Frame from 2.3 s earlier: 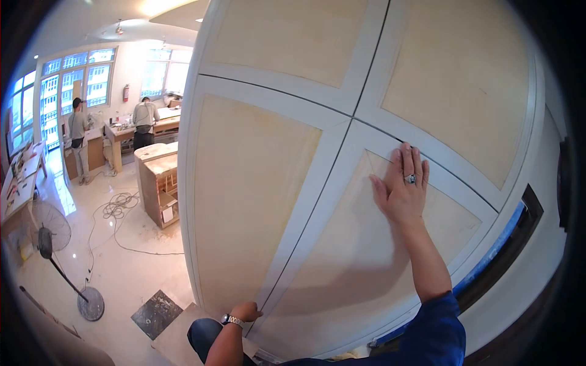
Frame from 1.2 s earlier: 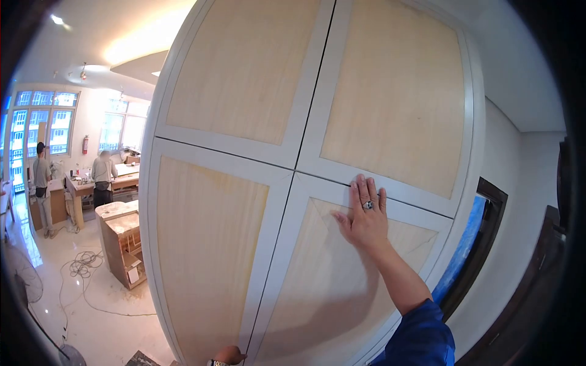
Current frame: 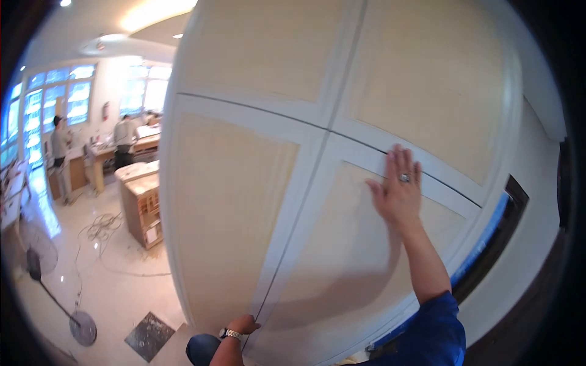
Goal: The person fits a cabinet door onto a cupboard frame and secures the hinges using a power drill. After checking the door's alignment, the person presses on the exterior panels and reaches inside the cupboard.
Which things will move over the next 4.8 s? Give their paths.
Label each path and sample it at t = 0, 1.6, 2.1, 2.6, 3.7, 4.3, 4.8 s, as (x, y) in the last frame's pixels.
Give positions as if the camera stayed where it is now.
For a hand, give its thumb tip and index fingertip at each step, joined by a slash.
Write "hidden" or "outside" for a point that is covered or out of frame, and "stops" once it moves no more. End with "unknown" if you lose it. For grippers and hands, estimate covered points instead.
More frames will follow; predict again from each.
right hand: (375, 181)/(393, 153) (428, 195)/(450, 175) unknown

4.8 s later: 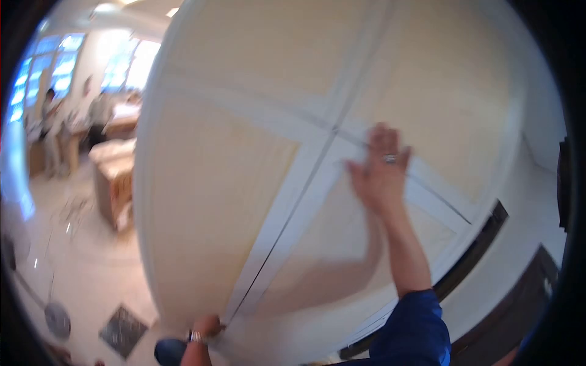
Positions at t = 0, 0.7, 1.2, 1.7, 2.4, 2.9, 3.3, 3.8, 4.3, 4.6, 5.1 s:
short wood-panel cabinet door with white border: (438, 87) (438, 87) (438, 87) (438, 87) (438, 87) (458, 81) (479, 75) (512, 68) (555, 126) (559, 195) (541, 124)
left hand: (225, 326)/(217, 324) (217, 321)/(211, 321) (197, 278)/(196, 280) outside outside unknown
right hand: (354, 162)/(377, 129) (367, 140)/(382, 117) (367, 134)/(391, 108) (373, 147)/(389, 131) outside unknown

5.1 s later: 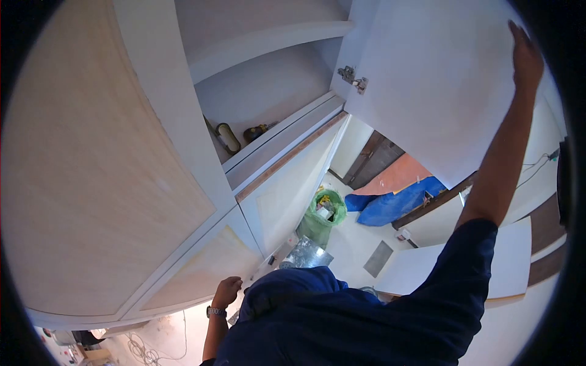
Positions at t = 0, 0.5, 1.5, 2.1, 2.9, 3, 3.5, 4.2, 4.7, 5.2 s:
short wood-panel cabinet door with white border: (440, 78) (414, 72) stops
short wood-panel cabinet door with white border: (101, 165) (101, 165) (101, 165) (73, 204) hidden hidden hidden (80, 348) stops
yellow hand saw with loop handle: (222, 135) (222, 135) (222, 135) (222, 135) (222, 135) (222, 135) (222, 135) (222, 135) (222, 135) (214, 119)
left hand: (240, 282)/(240, 281) (239, 305)/(237, 302) (254, 228)/(252, 207) (254, 198)/(242, 179) outside unknown

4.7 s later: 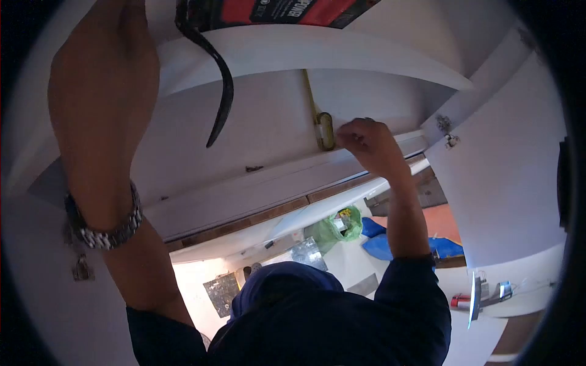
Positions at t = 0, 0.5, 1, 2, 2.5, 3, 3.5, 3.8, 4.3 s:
yellow hand saw with loop handle: (320, 119) (319, 105) (325, 111) (202, 316) (248, 358) (247, 354) (244, 358) (252, 352) hidden
left hand: (136, 4)/outside (141, 11)/(134, 1) (92, 39)/(91, 9) (227, 317)/(226, 321) (261, 355)/(263, 356) (257, 357)/(260, 360) (249, 353)/(253, 356) (247, 347)/(249, 350) (92, 258)/(71, 241)
right hand: (342, 137)/(345, 132) (325, 124)/(339, 106) (348, 135)/(350, 126) (326, 149)/(324, 140) (310, 168)/(307, 162) (336, 136)/(332, 130) (281, 175)/(277, 162) stops

